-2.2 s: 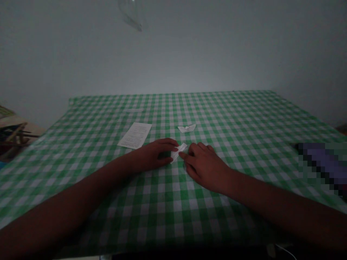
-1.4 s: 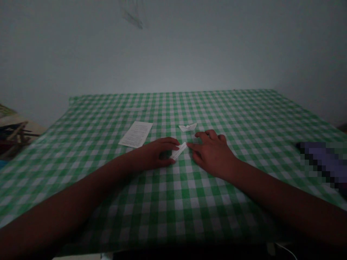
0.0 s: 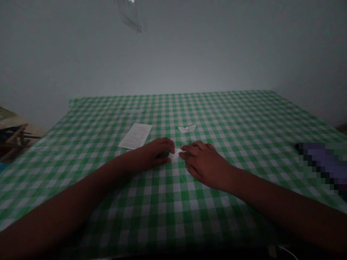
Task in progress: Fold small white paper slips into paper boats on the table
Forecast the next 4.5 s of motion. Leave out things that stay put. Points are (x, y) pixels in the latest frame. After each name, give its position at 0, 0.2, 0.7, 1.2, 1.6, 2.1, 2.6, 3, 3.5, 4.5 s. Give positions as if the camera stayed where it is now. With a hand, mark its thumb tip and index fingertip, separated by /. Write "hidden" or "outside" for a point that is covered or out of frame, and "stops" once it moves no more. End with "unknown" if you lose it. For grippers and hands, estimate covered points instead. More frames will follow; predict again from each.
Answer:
left hand: (169, 161)/(176, 156) (170, 163)/(176, 156) (170, 167)/(175, 157) (171, 164)/(178, 153) (173, 165)/(187, 154) (171, 164)/(181, 155) (166, 166)/(170, 161) (171, 165)/(173, 161) (172, 164)/(175, 164) (172, 164)/(174, 164)
right hand: (188, 164)/(179, 155) (188, 164)/(180, 156) (191, 160)/(186, 152) (187, 158)/(184, 148) (185, 161)/(183, 155) (186, 159)/(186, 159) (186, 159)/(185, 158) (185, 161)/(184, 159) (185, 162)/(184, 162) (185, 162)/(183, 163)

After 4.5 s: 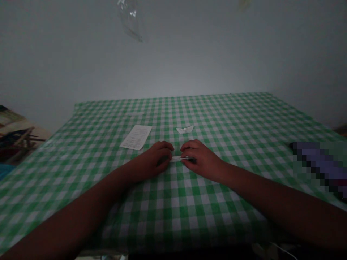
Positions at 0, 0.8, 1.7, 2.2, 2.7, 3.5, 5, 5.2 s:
left hand: (170, 163)/(173, 163) (173, 157)/(174, 155) (171, 158)/(174, 150) (171, 157)/(175, 154) (171, 159)/(173, 159) (165, 159)/(171, 161) (167, 166)/(179, 159) (167, 166)/(179, 159)

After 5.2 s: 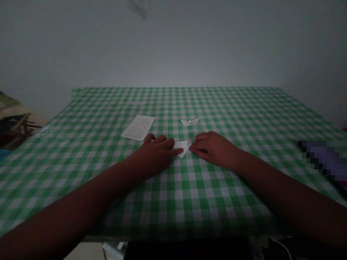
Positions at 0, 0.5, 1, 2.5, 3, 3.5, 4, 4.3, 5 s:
left hand: (170, 159)/(182, 152) (170, 158)/(183, 151) (169, 158)/(182, 152) (166, 156)/(172, 150) (168, 159)/(173, 153) (169, 162)/(172, 162) (174, 164)/(174, 162) (175, 164)/(175, 164) (167, 145)/(170, 140)
right hand: (192, 152)/(191, 154) (192, 151)/(190, 153) (195, 159)/(188, 149) (193, 156)/(188, 150) (193, 158)/(188, 154) (193, 160)/(188, 156) (191, 165)/(184, 156) (192, 166)/(183, 155) (189, 165)/(183, 157)

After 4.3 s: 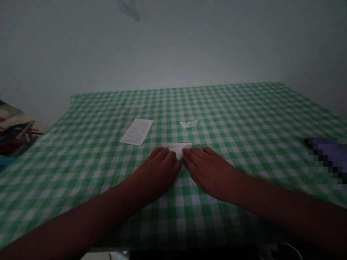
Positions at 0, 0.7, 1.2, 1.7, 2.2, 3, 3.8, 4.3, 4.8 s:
left hand: (175, 169)/(175, 169) (166, 149)/(169, 143) (168, 150)/(175, 148) (171, 150)/(176, 149) (169, 151)/(179, 150) (164, 158)/(172, 158) (167, 161)/(175, 154) (171, 165)/(176, 161) (166, 162)/(167, 163)
right hand: (192, 170)/(183, 159) (189, 169)/(184, 161) (190, 152)/(187, 153) (190, 149)/(186, 145) (187, 150)/(185, 152) (195, 156)/(186, 154) (195, 156)/(188, 148) (192, 157)/(184, 148) (191, 161)/(181, 152)

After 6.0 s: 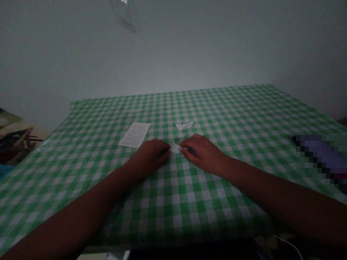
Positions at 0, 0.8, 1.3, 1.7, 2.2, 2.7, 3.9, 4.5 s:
left hand: (170, 152)/(170, 152) (170, 152)/(170, 148) (165, 157)/(172, 147) (163, 152)/(172, 145) (166, 154)/(173, 144) (167, 154)/(168, 153) (166, 156)/(167, 157) (168, 170)/(168, 169)
right hand: (182, 151)/(179, 149) (185, 152)/(183, 151) (189, 154)/(184, 156) (196, 158)/(185, 157) (199, 156)/(184, 156) (194, 155)/(184, 156) (188, 156)/(189, 158) (190, 165)/(186, 162)

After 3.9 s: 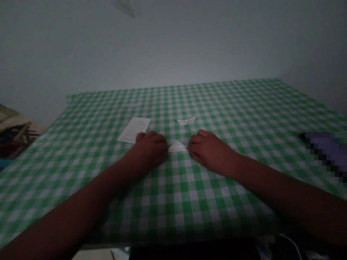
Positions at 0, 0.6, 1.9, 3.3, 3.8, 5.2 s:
left hand: (167, 153)/(167, 153) (168, 168)/(168, 166) (173, 165)/(177, 156) (171, 164)/(172, 164) (167, 161)/(172, 161) (174, 155)/(179, 143)
right hand: (190, 153)/(190, 155) (191, 162)/(187, 159) (189, 176)/(183, 157) (187, 171)/(185, 160) (187, 171)/(186, 163) (187, 153)/(184, 151)

